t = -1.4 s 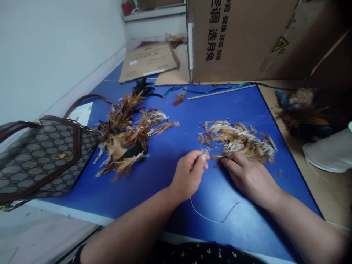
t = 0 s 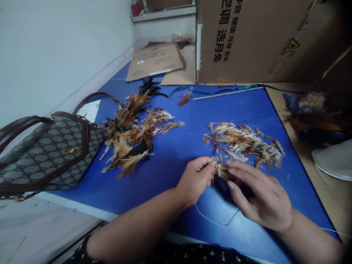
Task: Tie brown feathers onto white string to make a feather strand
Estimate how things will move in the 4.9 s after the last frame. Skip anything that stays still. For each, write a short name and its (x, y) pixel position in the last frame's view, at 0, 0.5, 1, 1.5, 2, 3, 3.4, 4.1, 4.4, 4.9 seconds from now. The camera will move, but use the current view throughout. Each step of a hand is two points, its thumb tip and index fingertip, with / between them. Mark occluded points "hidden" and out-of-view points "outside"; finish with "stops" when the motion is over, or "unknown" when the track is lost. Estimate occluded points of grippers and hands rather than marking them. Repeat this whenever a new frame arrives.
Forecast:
small brown feather bundle: (215, 163) (219, 169) (220, 166) (214, 160) (222, 167) (211, 157) (219, 165) (221, 167) (202, 157) (205, 162)
tuft of tan and brown feathers: (223, 172) (230, 175) (237, 163) hidden hidden hidden hidden hidden hidden hidden
single brown feather: hidden (221, 191) (229, 191) (220, 180) (225, 175) hidden hidden hidden hidden hidden
left hand: (221, 164)/(217, 170) (223, 168)/(221, 177) (224, 166)/(222, 175) (219, 159)/(220, 169) (226, 166)/(226, 176) (213, 156)/(215, 164) (219, 163)/(222, 175) (223, 164)/(226, 175) (205, 150)/(211, 155) (207, 151)/(213, 155)
right hand: (229, 184)/(226, 169) (227, 174)/(224, 168) (243, 160)/(242, 153) (223, 184)/(221, 187) (224, 178)/(219, 186) (229, 173)/(239, 178) (231, 174)/(233, 179) (230, 183)/(228, 187) (236, 172)/(233, 172) (234, 174)/(229, 172)

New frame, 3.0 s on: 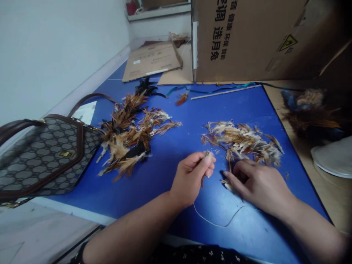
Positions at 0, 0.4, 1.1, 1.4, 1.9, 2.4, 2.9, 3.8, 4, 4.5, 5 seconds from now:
small brown feather bundle: (209, 157) (217, 166) (219, 168) (200, 158) (204, 163) (225, 172) (223, 173) (211, 158) (198, 149) (206, 154) (221, 171)
white string: (221, 225) (222, 227) (222, 227) (221, 227) (220, 226) (223, 227) (223, 226) (221, 226) (197, 216) (206, 197) (222, 178)
left hand: (211, 156)/(213, 164) (217, 164)/(220, 176) (221, 165)/(225, 176) (203, 150)/(209, 155) (205, 151)/(211, 155) (217, 173)/(225, 173) (224, 173)/(221, 185) (214, 158)/(215, 168) (202, 147)/(205, 156) (208, 153)/(211, 162) (221, 172)/(219, 183)
right hand: (228, 173)/(238, 178) (230, 174)/(232, 179) (229, 183)/(227, 187) (235, 172)/(232, 172) (233, 174)/(228, 172) (229, 179)/(227, 180) (232, 178)/(230, 179) (229, 181)/(222, 169) (209, 215)/(205, 205) (214, 196)/(216, 201) (226, 179)/(224, 179)

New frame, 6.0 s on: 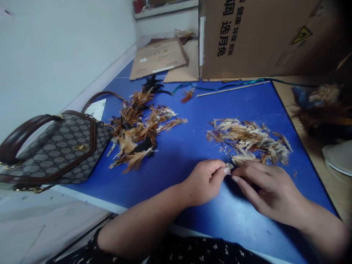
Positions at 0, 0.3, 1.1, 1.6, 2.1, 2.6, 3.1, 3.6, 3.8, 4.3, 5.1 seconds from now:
small brown feather bundle: (228, 169) (237, 190) (243, 187) (226, 165) (230, 169) (230, 168) (220, 154) (220, 156) (222, 164) (229, 165) (229, 169)
white string: (231, 175) (234, 177) (241, 184) (239, 175) (243, 180) (248, 190) (235, 170) (228, 164) (228, 170) (232, 169) (231, 162)
left hand: (229, 171)/(221, 181) (238, 192)/(227, 200) (239, 190)/(234, 199) (232, 168)/(234, 172) (229, 174)/(231, 181) (232, 169)/(229, 182) (224, 158)/(224, 167) (222, 158)/(221, 169) (222, 166)/(222, 174) (230, 166)/(228, 176) (234, 166)/(233, 173)
right hand: (238, 180)/(235, 180) (245, 186)/(243, 191) (241, 177)/(246, 188) (252, 185)/(248, 194) (272, 185)/(269, 202) (272, 188)/(271, 207) (263, 171)/(264, 188) (233, 173)/(231, 174) (237, 180)/(235, 187) (234, 175)/(240, 187) (228, 181)/(232, 196)

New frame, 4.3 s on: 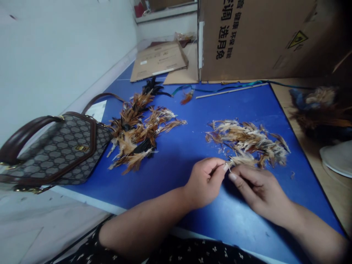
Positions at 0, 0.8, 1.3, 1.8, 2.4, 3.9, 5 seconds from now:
small brown feather bundle: (227, 166) (227, 170) (198, 143) (202, 145) (227, 164) (222, 165) (231, 173)
white string: (229, 170) (229, 162) (229, 157) (244, 138) (245, 145) (240, 145) (244, 155)
left hand: (228, 167)/(226, 176) (232, 167)/(231, 174) (200, 139)/(202, 145) (205, 142)/(207, 150) (229, 163)/(229, 167) (226, 162)/(225, 163) (232, 176)/(233, 171)
right hand: (232, 176)/(238, 187) (226, 182)/(230, 197) (266, 146)/(260, 150) (284, 146)/(283, 137) (232, 172)/(226, 158) (225, 174)/(226, 181) (238, 169)/(238, 180)

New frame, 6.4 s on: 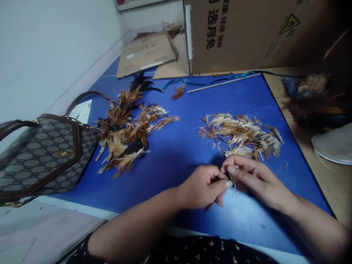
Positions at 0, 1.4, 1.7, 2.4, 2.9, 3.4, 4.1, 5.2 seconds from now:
small brown feather bundle: (220, 191) (218, 178) (217, 180) (216, 195) (216, 208) (217, 185) (211, 187) (221, 176)
white string: (235, 185) (226, 159) (227, 162) (226, 166) (226, 169) (225, 150) stops
left hand: (234, 184)/(227, 190) (226, 169)/(219, 175) (226, 173)/(220, 179) (230, 201)/(222, 198) (237, 198)/(232, 201) (229, 170)/(224, 178) (229, 167)/(222, 170) (224, 167)/(228, 167)
right hand: (228, 166)/(227, 177) (229, 178)/(230, 187) (231, 177)/(235, 187) (224, 186)/(233, 190) (233, 160)/(230, 161) (229, 164)/(231, 171) (230, 170)/(225, 166) (227, 167)/(225, 165)

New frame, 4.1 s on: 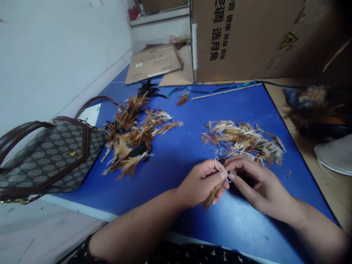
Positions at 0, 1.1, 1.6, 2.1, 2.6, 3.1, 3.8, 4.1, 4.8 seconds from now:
small brown feather bundle: (213, 193) (223, 182) (222, 183) (219, 177) (219, 176) (220, 183) (215, 200) (215, 196) (221, 191)
left hand: (231, 173)/(224, 176) (226, 173)/(230, 173) (224, 172)/(227, 176) (215, 168)/(218, 173) (216, 166)/(218, 170) (222, 170)/(219, 174) (226, 168)/(217, 176) (222, 168)/(215, 176) (219, 160)/(222, 163)
right hand: (232, 176)/(227, 171) (229, 173)/(227, 171) (232, 174)/(232, 176) (234, 176)/(234, 176) (229, 173)/(230, 174) (236, 175)/(233, 181) (234, 180)/(238, 191) (234, 179)/(238, 191) (236, 168)/(237, 180)

